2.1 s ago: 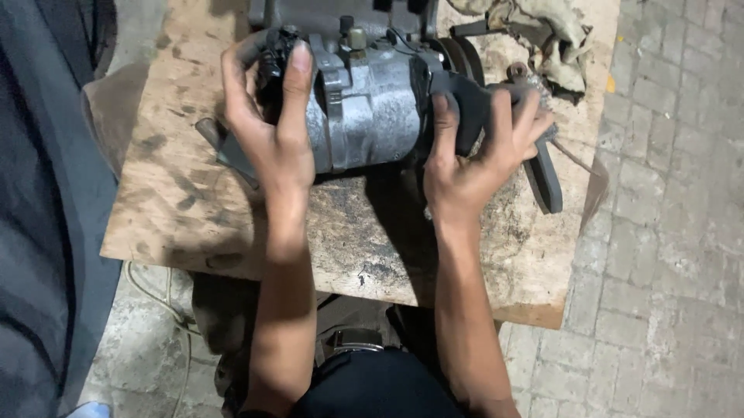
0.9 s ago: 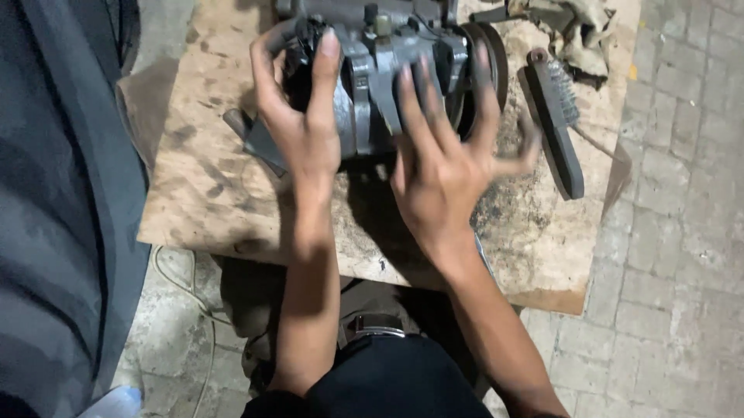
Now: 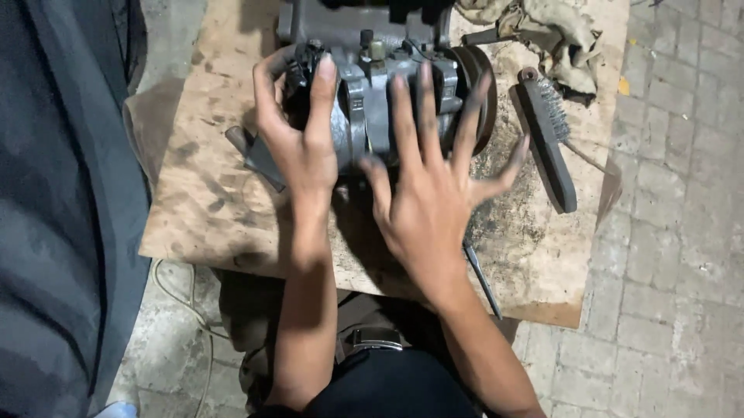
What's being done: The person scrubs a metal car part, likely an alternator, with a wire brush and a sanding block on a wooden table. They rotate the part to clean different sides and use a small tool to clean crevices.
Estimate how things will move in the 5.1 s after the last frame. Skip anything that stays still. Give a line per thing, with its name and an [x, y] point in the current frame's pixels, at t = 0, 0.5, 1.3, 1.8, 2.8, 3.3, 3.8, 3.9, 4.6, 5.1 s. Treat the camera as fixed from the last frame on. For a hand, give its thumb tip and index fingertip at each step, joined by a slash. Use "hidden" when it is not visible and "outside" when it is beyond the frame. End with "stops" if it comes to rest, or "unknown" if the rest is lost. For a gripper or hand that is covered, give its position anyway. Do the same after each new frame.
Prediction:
silver compressor with pulley: [378, 107] [383, 113] [390, 112] [387, 104] [392, 106] [394, 105] [394, 110] [393, 110] [391, 113] [389, 104]
folded gray sandpaper: [405, 99] [403, 114] [405, 99] [411, 82] [402, 91] [403, 84] [402, 102] [405, 114] [403, 102] [404, 111]
right hand: [354, 156]/[401, 80] [347, 188]/[404, 99] [336, 180]/[386, 87] [340, 141]/[395, 53] [312, 188]/[383, 80] [316, 167]/[387, 73] [328, 176]/[393, 86] [335, 203]/[398, 112] [333, 180]/[389, 89] [338, 190]/[389, 106]

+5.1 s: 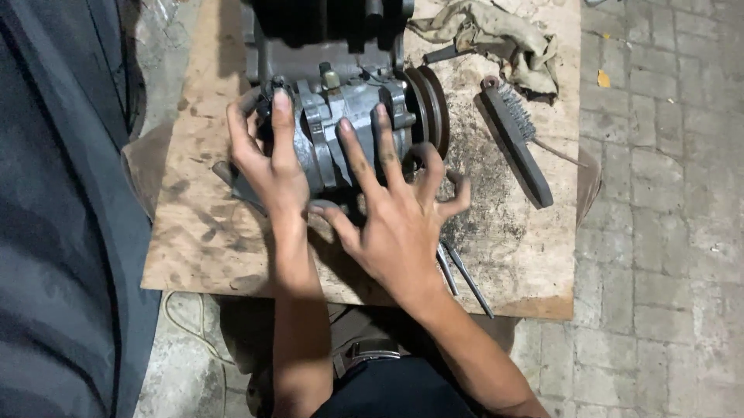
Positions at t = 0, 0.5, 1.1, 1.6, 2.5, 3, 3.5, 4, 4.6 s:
silver compressor with pulley: [346, 128] [348, 129] [355, 133] [354, 129] [359, 126] [357, 126] [359, 127] [361, 129] [357, 140]
folded gray sandpaper: [363, 132] [368, 166] [414, 223] [381, 165] [337, 159] [327, 176] [329, 190] [308, 210] [369, 108]
black plastic wrap scrap: [267, 95] [267, 98] [265, 101] [262, 100] [262, 99] [260, 101] [259, 97] [253, 100] [262, 124]
left hand: [278, 100]/[271, 91] [278, 101]/[267, 91] [277, 102]/[264, 92] [273, 103]/[265, 90] [273, 106]/[265, 89] [273, 105]/[264, 95] [270, 106]/[264, 92] [267, 109]/[262, 94] [185, 120]/[187, 97]
right hand: [311, 209]/[349, 129] [350, 182]/[357, 151] [431, 231]/[425, 200] [386, 165]/[379, 154] [318, 176]/[313, 161] [310, 200]/[300, 193] [309, 203]/[294, 206] [304, 243]/[287, 233] [364, 104]/[367, 79]

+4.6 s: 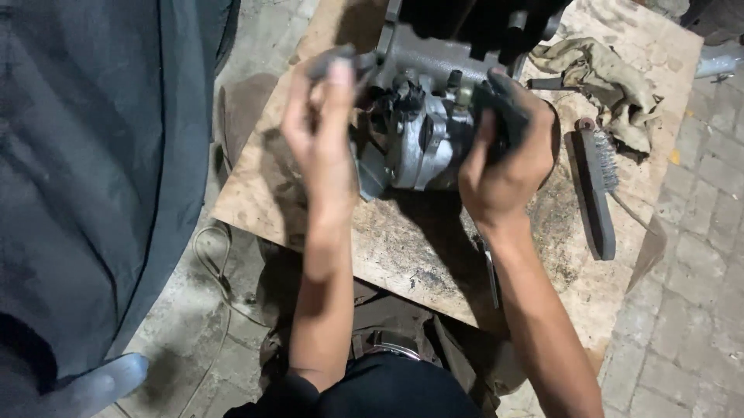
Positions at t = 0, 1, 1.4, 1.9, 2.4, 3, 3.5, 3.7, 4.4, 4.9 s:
silver compressor with pulley: [456, 139] [453, 181] stops
folded gray sandpaper: [498, 114] [491, 207] [654, 185] [577, 280] [529, 285] [583, 260] [581, 257] stops
black plastic wrap scrap: [401, 99] [401, 197] [406, 195] [406, 195] [401, 194] [395, 188] [405, 188] [403, 190] [387, 197] [397, 210]
small metal-handled brush: hidden hidden hidden [490, 266] [496, 265] [548, 229] stops
left hand: [344, 74]/[333, 54] [317, 88]/[367, 67] [336, 103]/[364, 82] [422, 148]/[411, 108] [397, 210]/[381, 189] [382, 208]/[368, 198] [397, 200]/[386, 161] [400, 214]/[388, 165] [347, 222]/[338, 220] [390, 258]/[383, 259]
right hand: [493, 108]/[508, 86] [478, 195]/[484, 182] [644, 183]/[674, 168] [583, 302]/[556, 285] [502, 290]/[523, 287] [563, 244]/[566, 252] [557, 243]/[566, 248] [554, 241]/[563, 247] [553, 241]/[559, 250] [556, 241]/[559, 257]

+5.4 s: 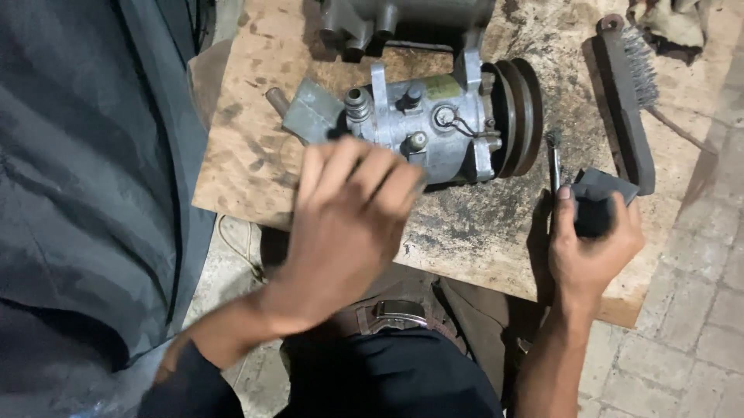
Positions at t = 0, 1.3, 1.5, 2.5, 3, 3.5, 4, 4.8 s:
black plastic wrap scrap: hidden [350, 158] [352, 160] [369, 149] [363, 151] stops
left hand: [392, 180]/[414, 179] [327, 170]/[313, 162] [338, 198]/[324, 188] [402, 140]/[396, 139] [333, 156]/[350, 141] [352, 169]/[357, 138] [337, 142]/[343, 134] [363, 184]/[349, 166]

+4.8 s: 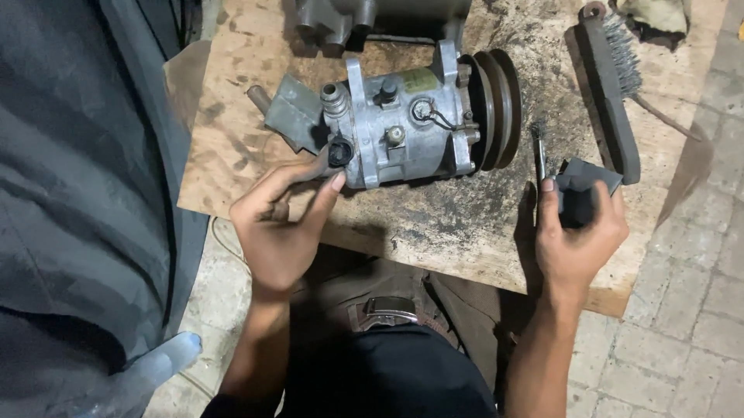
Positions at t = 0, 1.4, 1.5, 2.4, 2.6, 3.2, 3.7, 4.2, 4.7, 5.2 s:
folded gray sandpaper: [584, 189] [585, 187] [585, 186] [585, 187] [588, 183] [557, 166] stops
small reddish ring cap: [594, 12] [594, 12] [594, 12] [594, 12] [594, 12] [594, 12] [588, 3] outside [437, 88] [418, 114]
left hand: [342, 181]/[327, 164] [337, 176]/[319, 157] [346, 170]/[317, 157] [337, 171]/[318, 160] [351, 160]/[316, 148] [350, 145]/[345, 135] [333, 161]/[338, 146] [336, 164]/[340, 142] [350, 155]/[338, 142] [349, 158]/[338, 141]
right hand: [551, 178]/[564, 200] [552, 178]/[565, 202] [552, 178]/[563, 200] [554, 178]/[560, 190] [555, 177]/[574, 170] [607, 180]/[644, 170] [574, 11]/outside [572, 1]/outside [433, 114]/[436, 59] [420, 144]/[428, 68]

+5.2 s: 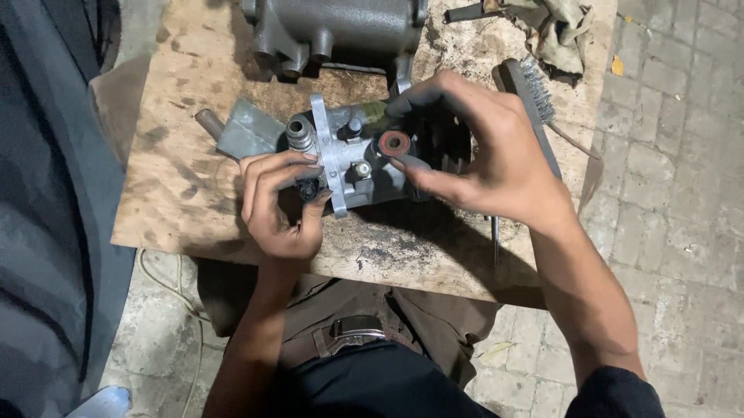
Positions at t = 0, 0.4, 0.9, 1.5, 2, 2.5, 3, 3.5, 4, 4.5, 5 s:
small reddish ring cap: [394, 144] [402, 153] [411, 158] [412, 160] [412, 160] [395, 147] [354, 126] [371, 121] [441, 134] [432, 142] [431, 140]
left hand: [326, 185]/[312, 168] [326, 185]/[314, 169] [326, 185]/[314, 169] [328, 187]/[314, 170] [324, 183]/[313, 168] [325, 181]/[308, 173] [324, 186]/[309, 171] [326, 188]/[307, 174] [329, 123]/[324, 98] [364, 118]/[359, 111] [366, 135]/[382, 106]
right hand: [399, 172]/[403, 104] [403, 183]/[407, 126] [408, 190]/[421, 142] [419, 201]/[450, 103] [414, 189]/[435, 143] [384, 162]/[408, 130] [350, 146]/[357, 106] [361, 142]/[378, 105] [433, 143]/[450, 126] [423, 150]/[448, 133] [421, 148]/[448, 133]

